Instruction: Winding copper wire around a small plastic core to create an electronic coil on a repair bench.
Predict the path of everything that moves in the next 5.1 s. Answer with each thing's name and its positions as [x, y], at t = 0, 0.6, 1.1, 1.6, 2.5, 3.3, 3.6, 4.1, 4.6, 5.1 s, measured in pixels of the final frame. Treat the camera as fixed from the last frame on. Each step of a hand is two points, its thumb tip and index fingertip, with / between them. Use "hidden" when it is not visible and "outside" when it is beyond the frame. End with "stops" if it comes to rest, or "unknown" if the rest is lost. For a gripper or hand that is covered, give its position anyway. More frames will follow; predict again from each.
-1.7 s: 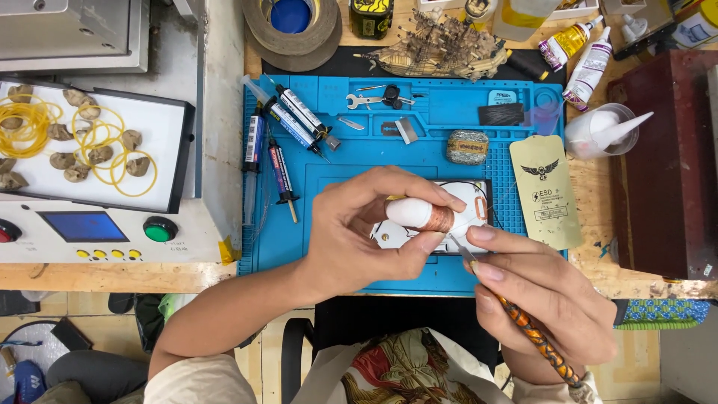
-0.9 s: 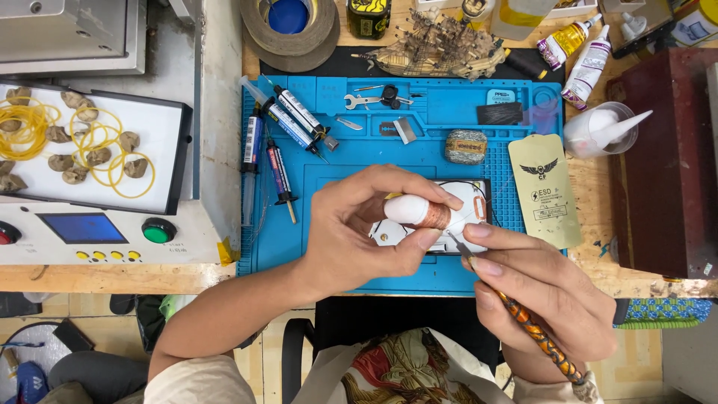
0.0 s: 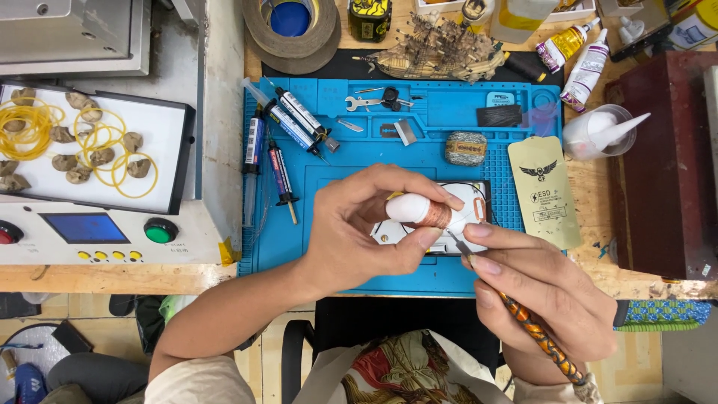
white plastic core wound with copper wire: [427, 212] [428, 212] [436, 223] [434, 228] [436, 227] [439, 236] [436, 240] [426, 215] [405, 162] [407, 158]
craft knife with orange and black handle: [528, 322] [529, 323] [573, 253] [566, 250] [560, 242] [561, 253] [557, 259] [544, 242] outside [696, 127]
left hand: [440, 234]/[435, 194] [440, 234]/[435, 194] [447, 244]/[447, 204] [452, 246]/[451, 212] [454, 249]/[454, 209] [451, 263]/[454, 217] [452, 268]/[451, 222] [446, 232]/[443, 206] [418, 162]/[414, 147] [419, 161]/[412, 138]
right hand: [480, 281]/[483, 263] [476, 279]/[482, 263] [497, 246]/[537, 224] [476, 235]/[534, 221] [479, 231]/[528, 218] [481, 243]/[527, 228] [476, 244]/[524, 232] [463, 220]/[504, 211] outside outside/[650, 29]

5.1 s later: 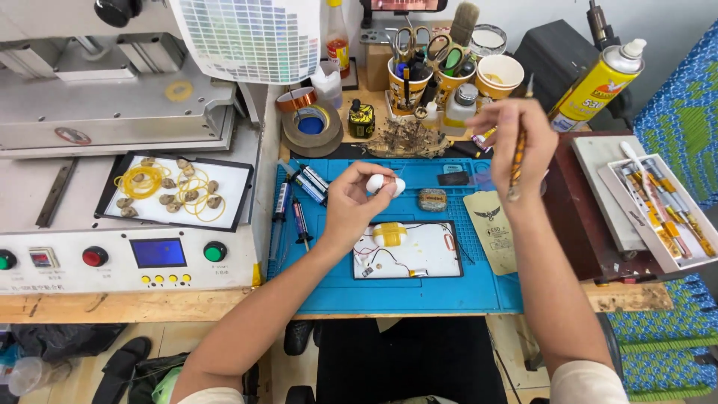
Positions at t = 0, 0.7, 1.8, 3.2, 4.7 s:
craft knife with orange and black handle: [519, 148] [476, 176] [466, 180] [462, 181] hidden
right hand: [510, 103]/[487, 110] [450, 148]/[442, 147] [439, 153]/[434, 155] [434, 156]/[430, 159] unknown

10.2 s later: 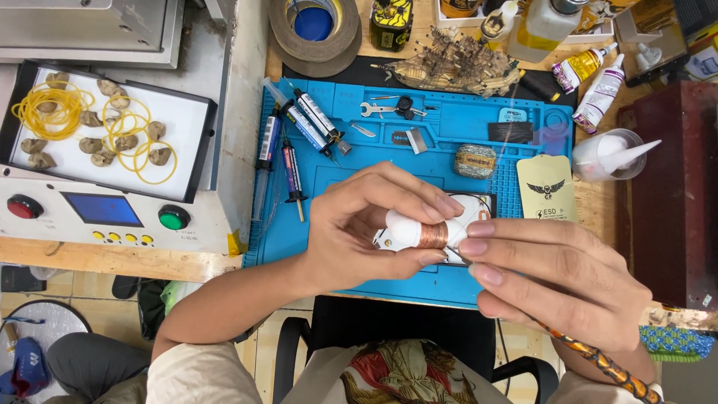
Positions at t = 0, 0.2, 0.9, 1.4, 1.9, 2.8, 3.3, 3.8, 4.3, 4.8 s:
white plastic core wound with copper wire: [429, 233] [429, 233] [429, 231] [428, 228] [423, 224] [422, 221] [422, 218] [425, 216] [428, 218] [432, 221]
craft knife with orange and black handle: [561, 337] [561, 336] [561, 331] [562, 328] [560, 325] [559, 321] [578, 301] [581, 296] [588, 287] [597, 274]
left hand: [440, 262]/[428, 216] [440, 260]/[429, 216] [439, 256]/[429, 213] [440, 251]/[428, 212] [437, 245]/[425, 211] [436, 241]/[425, 209] [435, 237]/[426, 205] [439, 235]/[431, 204] [442, 236]/[435, 205] [446, 239]/[439, 208]
right hand: [477, 298]/[480, 268] [476, 299]/[479, 267] [476, 298]/[479, 264] [474, 293]/[478, 262] [470, 289]/[474, 257] [464, 282]/[471, 255] [470, 278]/[474, 246] [470, 277]/[470, 245] [477, 275]/[471, 242] [485, 270]/[479, 238]

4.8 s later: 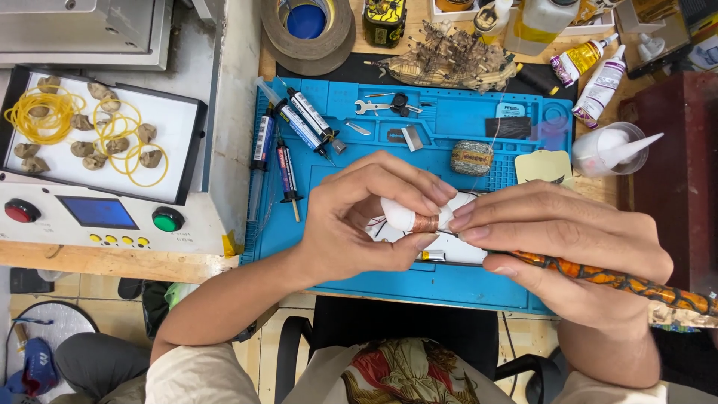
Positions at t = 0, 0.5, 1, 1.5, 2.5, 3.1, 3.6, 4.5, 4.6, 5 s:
right hand: [476, 270]/[469, 236] [477, 268]/[470, 236] [476, 272]/[468, 237] [478, 272]/[467, 239] [481, 283]/[465, 246] stops

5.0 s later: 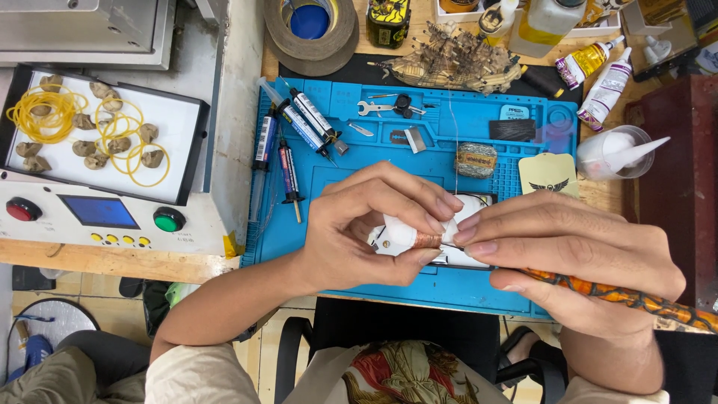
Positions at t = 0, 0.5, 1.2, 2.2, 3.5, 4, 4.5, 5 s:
white plastic core wound with copper wire: [423, 236] [423, 236] [422, 231] [414, 171] [433, 200] [450, 214] [454, 226] [452, 228]
craft knife with orange and black handle: [595, 290] [595, 290] [642, 254] [480, 219] [525, 242] [585, 228] [580, 239] [577, 237]
left hand: [440, 254]/[431, 226] [441, 254]/[432, 225] [438, 250]/[429, 219] [426, 188]/[424, 130] [433, 227]/[436, 177] [450, 238]/[453, 200] [453, 248]/[459, 208] [454, 252]/[459, 210]
right hand: [485, 288]/[471, 252] [483, 289]/[471, 254] [581, 245]/[539, 208] [442, 181]/[443, 163] [466, 221]/[481, 191] [506, 217]/[543, 201] [487, 233]/[545, 222] [487, 230]/[545, 223]

